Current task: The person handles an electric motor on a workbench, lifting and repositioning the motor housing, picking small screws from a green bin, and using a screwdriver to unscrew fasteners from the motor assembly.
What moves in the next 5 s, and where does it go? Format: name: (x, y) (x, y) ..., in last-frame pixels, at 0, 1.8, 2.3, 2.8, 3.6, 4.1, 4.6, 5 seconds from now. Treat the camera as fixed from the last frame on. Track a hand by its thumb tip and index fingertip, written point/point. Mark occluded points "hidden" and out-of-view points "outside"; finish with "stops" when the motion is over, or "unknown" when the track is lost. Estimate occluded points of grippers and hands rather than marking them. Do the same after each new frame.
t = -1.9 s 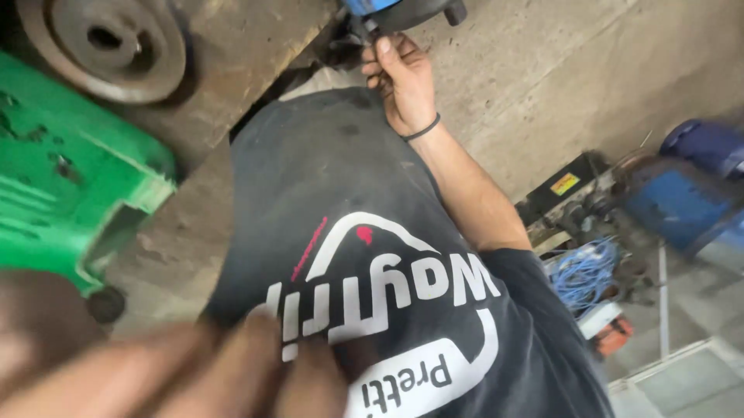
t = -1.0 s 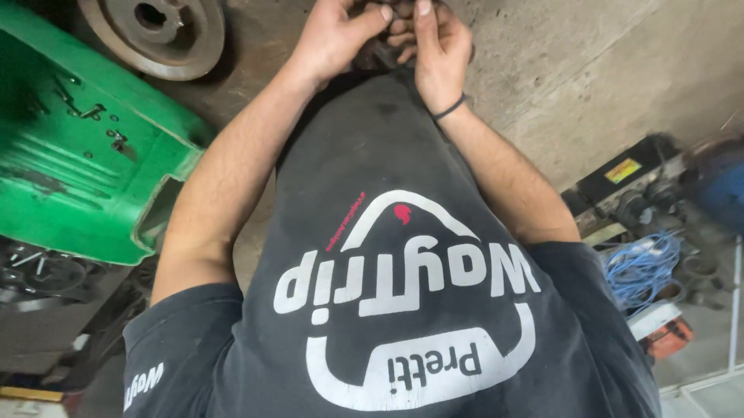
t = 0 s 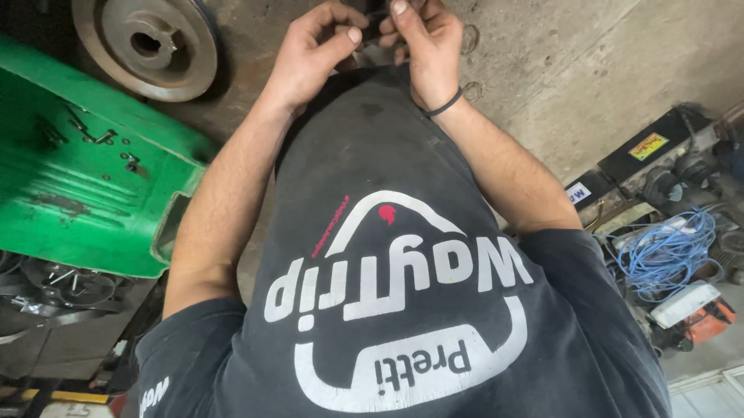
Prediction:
small metal screw: hidden hidden hidden hidden (274, 61) (312, 56) (355, 52) (363, 47)
left hand: (358, 34)/(362, 25) (91, 150)/(79, 152) unknown
right hand: (401, 4)/(396, 13) outside outside (312, 1)/(327, 5) (318, 75)/(324, 74) (337, 37)/(343, 51) (376, 48)/(368, 45) (378, 43)/(381, 49)

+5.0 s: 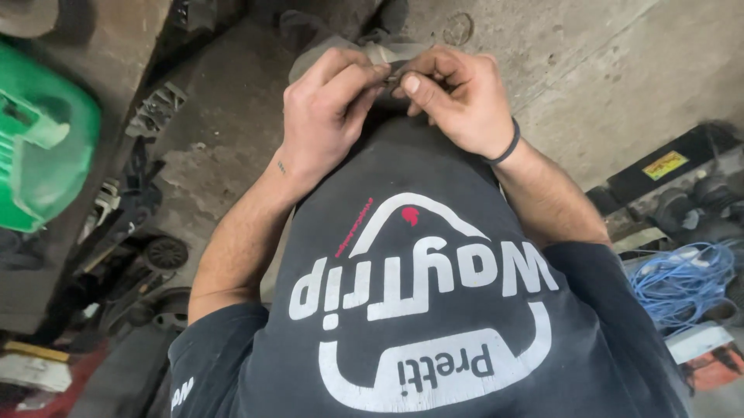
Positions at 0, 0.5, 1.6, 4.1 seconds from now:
left hand: (376, 86)/(383, 70) (383, 94)/(382, 76) (367, 22)/(368, 23) unknown
right hand: (407, 75)/(409, 78) (399, 90)/(405, 76) (398, 51)/(400, 31) outside

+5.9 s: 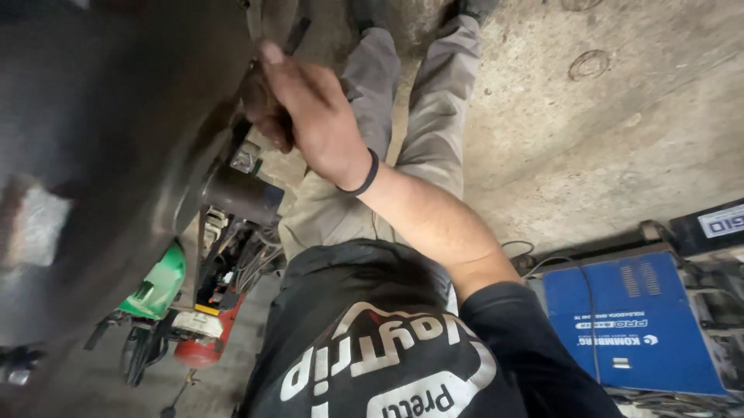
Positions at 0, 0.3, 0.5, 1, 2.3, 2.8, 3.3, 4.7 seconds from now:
right hand: (269, 60)/(261, 91) (243, 72)/(246, 80) (240, 64)/(236, 94) (247, 68)/(243, 87) (291, 5)/(300, 46) outside outside outside

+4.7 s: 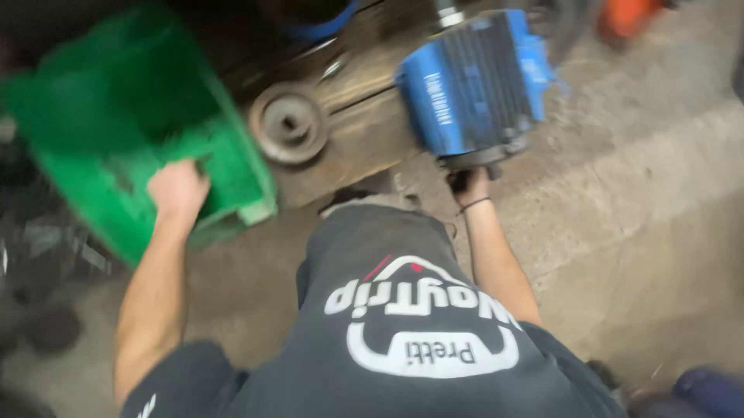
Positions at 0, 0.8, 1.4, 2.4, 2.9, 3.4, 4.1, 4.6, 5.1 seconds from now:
small metal screw: hidden (197, 186) (188, 191) (437, 207) (440, 194) (443, 182) (465, 191) (464, 191) (470, 190)
left hand: (201, 173)/(193, 171) (196, 194)/(187, 194) (204, 204)/(203, 203) (452, 205)/(451, 213) (457, 173)/(450, 186) (443, 188)/(451, 187) (461, 193)/(463, 182) (458, 196)/(460, 187) (464, 194)/(464, 177)
right hand: (474, 152)/(464, 155) (468, 138)/(459, 144) (471, 142)/(460, 145) (468, 157)/(460, 164) (463, 183)/(459, 174) (493, 181)/(483, 192) (475, 183)/(476, 194) (470, 183)/(477, 187) (474, 186)/(483, 183)

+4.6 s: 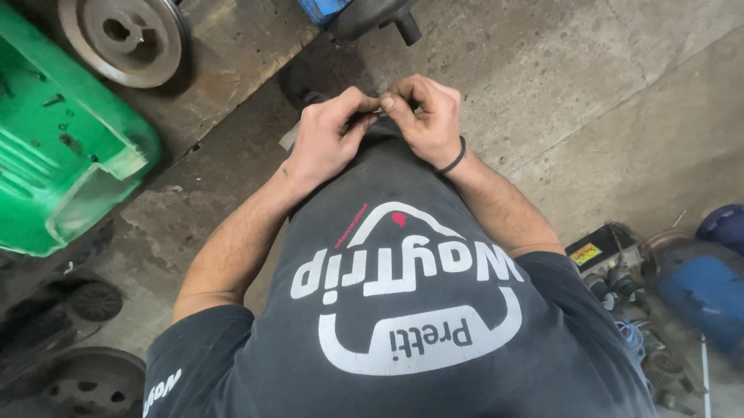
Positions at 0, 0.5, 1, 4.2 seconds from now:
small metal screw: (379, 110) (383, 111) (405, 117) hidden
left hand: (372, 118)/(371, 107) (380, 115)/(374, 90) (388, 113)/(392, 80) unknown
right hand: (384, 97)/(397, 98) (383, 111)/(397, 101) (389, 107)/(401, 82) (407, 4)/(413, 19)

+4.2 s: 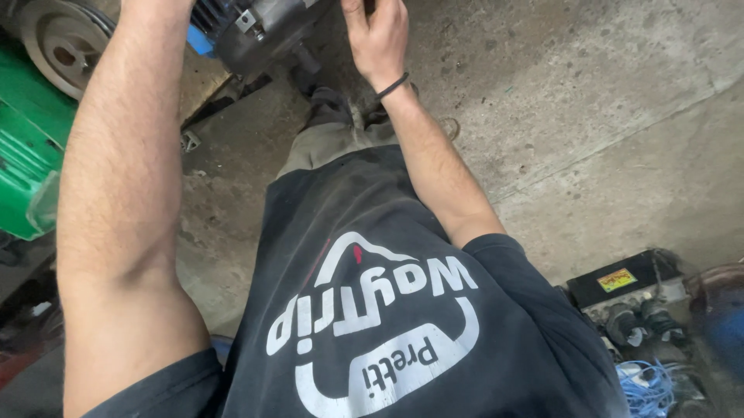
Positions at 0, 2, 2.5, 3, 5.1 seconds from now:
right hand: outside/(365, 6) outside outside outside unknown

